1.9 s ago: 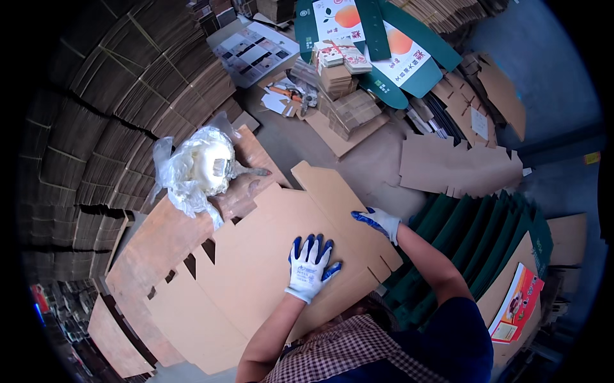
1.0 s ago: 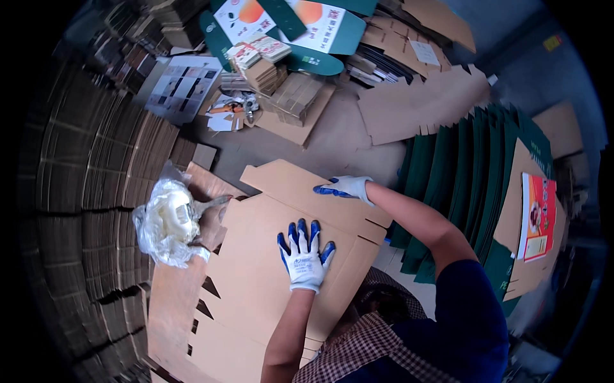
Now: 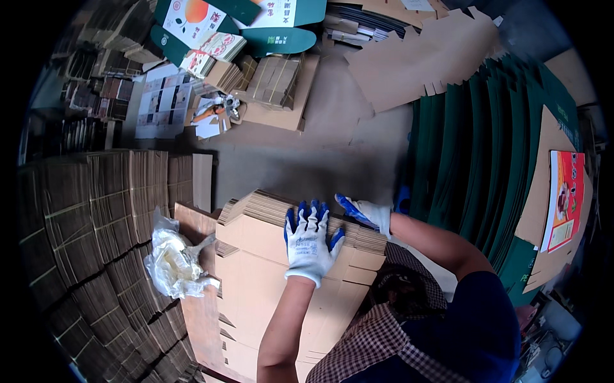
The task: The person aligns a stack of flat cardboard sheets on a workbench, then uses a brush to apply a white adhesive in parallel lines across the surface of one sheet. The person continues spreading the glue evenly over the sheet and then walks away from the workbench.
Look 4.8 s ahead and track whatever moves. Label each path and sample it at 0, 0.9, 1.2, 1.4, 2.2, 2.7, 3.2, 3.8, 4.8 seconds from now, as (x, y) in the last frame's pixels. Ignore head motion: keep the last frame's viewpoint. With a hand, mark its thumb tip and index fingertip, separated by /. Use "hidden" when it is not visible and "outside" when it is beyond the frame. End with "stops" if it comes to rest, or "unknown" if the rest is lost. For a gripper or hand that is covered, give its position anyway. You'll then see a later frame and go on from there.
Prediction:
stack of flat brown cardboard sheets: (273, 292) (281, 281) (283, 279) (283, 278) (280, 276) (285, 267) stops
left hand: (341, 233)/(322, 205) (358, 237)/(331, 197) (355, 252)/(330, 210) (352, 257)/(330, 218) (342, 277)/(318, 243) (358, 249)/(332, 207) (352, 260)/(328, 219) (354, 252)/(330, 213) (352, 245)/(330, 210)
right hand: (336, 198)/(333, 207) (335, 188)/(322, 209) (334, 185)/(331, 212) (332, 188)/(329, 214) (325, 205)/(319, 222) (327, 185)/(316, 206) (329, 199)/(322, 220) (342, 220)/(340, 222) (343, 217)/(340, 217)

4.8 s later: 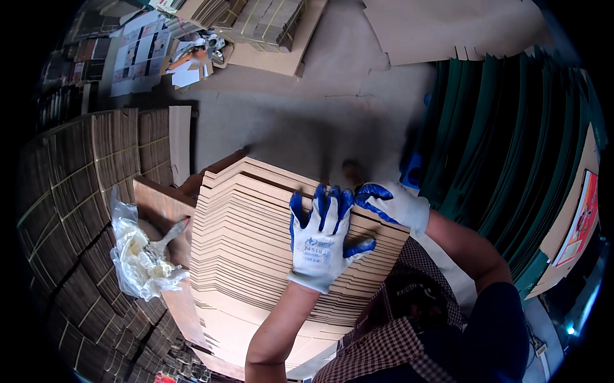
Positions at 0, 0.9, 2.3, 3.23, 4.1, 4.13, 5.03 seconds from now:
left hand: (371, 242)/(345, 193) (372, 232)/(345, 195) (364, 263)/(342, 211) (355, 272)/(336, 225) (351, 278)/(333, 234) (351, 278)/(333, 234) (345, 288)/(327, 246)
right hand: (360, 201)/(355, 199) (361, 197)/(356, 197) (359, 225)/(364, 202) (359, 236)/(363, 185) (362, 234)/(365, 181) (362, 235)/(366, 182) (354, 243)/(360, 189)

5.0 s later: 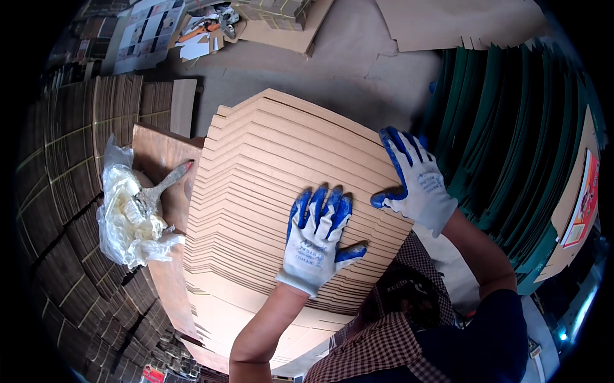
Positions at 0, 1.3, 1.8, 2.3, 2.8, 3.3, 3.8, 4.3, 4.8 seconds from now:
stack of flat brown cardboard sheets: (278, 232) (276, 238) (277, 238) (276, 241) (274, 244) (271, 247) (270, 244) (268, 248) (271, 255)
left hand: (369, 249)/(352, 195) (363, 256)/(351, 203) (359, 262)/(344, 208) (357, 266)/(344, 213) (356, 266)/(342, 215) (353, 270)/(341, 221) unknown
right hand: (376, 200)/(385, 137) (367, 202)/(373, 142) (363, 212)/(362, 156) (357, 217)/(358, 163) (353, 227)/(355, 178) (355, 224)/(358, 175) (353, 231)/(354, 184) (354, 230)/(355, 183) (351, 244)/(350, 200)

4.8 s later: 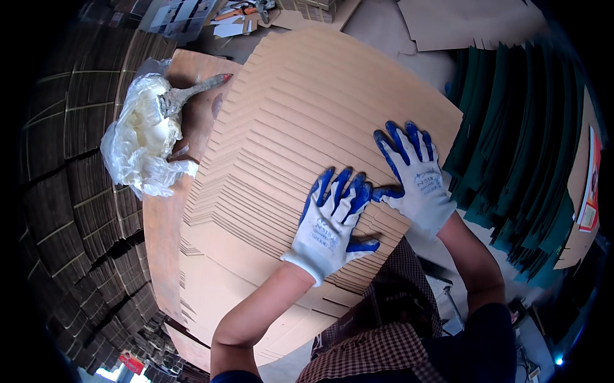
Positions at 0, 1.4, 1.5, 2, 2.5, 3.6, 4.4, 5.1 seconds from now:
stack of flat brown cardboard sheets: (290, 191) (297, 192) (293, 191) (284, 198) (286, 203) (280, 210) (281, 210) (288, 216)
left hand: (379, 246)/(373, 183) (344, 266)/(333, 225) (351, 264)/(339, 218) (358, 270)/(352, 211) (356, 274)/(350, 216) (353, 275)/(348, 221) (352, 276)/(348, 224) (311, 290)/(296, 261)
right hand: (377, 192)/(380, 134) (369, 215)/(377, 165) unknown

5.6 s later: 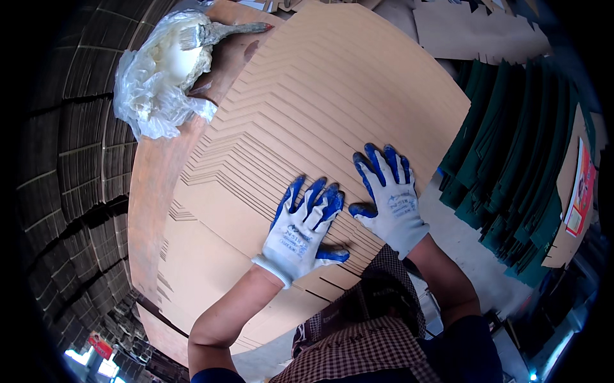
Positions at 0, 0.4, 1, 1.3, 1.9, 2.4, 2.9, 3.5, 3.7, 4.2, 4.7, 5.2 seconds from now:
stack of flat brown cardboard sheets: (297, 168) (296, 169) (293, 170) (288, 173) (283, 174) (282, 178) (285, 180) (285, 177) (284, 177) (283, 180) (273, 184) (271, 186)
left hand: (347, 260)/(343, 196) (344, 263)/(340, 198) (346, 249)/(348, 208) (349, 244)/(346, 212) (349, 259)/(345, 201) (345, 262)/(347, 208) (338, 268)/(339, 213) (331, 257)/(321, 198) (331, 259)/(322, 199) (326, 264)/(319, 205) (321, 267)/(315, 212) (344, 258)/(339, 202)

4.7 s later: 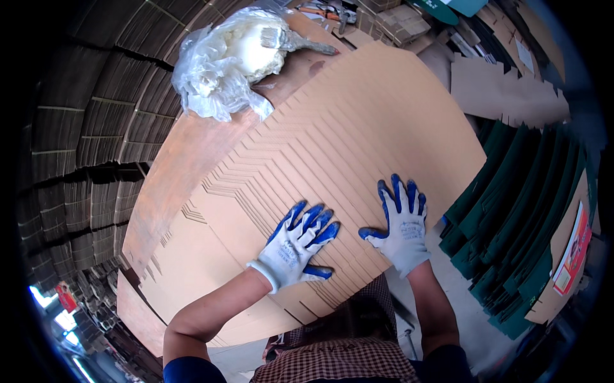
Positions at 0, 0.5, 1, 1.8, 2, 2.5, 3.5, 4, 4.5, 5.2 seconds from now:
stack of flat brown cardboard sheets: (305, 191) (301, 193) (298, 196) (290, 203) (290, 200) (292, 199) (308, 200) (308, 201) stops
left hand: (330, 277)/(339, 225) (353, 272)/(361, 221) (352, 272)/(359, 222) (327, 281)/(325, 231) (330, 276)/(329, 225) unknown
right hand: (365, 232)/(383, 182) (373, 228)/(384, 182) (373, 227)/(385, 182) (334, 237)/(340, 199) (337, 234)/(340, 199) (337, 234)/(339, 199) (352, 285)/(365, 265) (359, 272)/(360, 261) (362, 272)/(361, 264) (357, 264)/(367, 252)

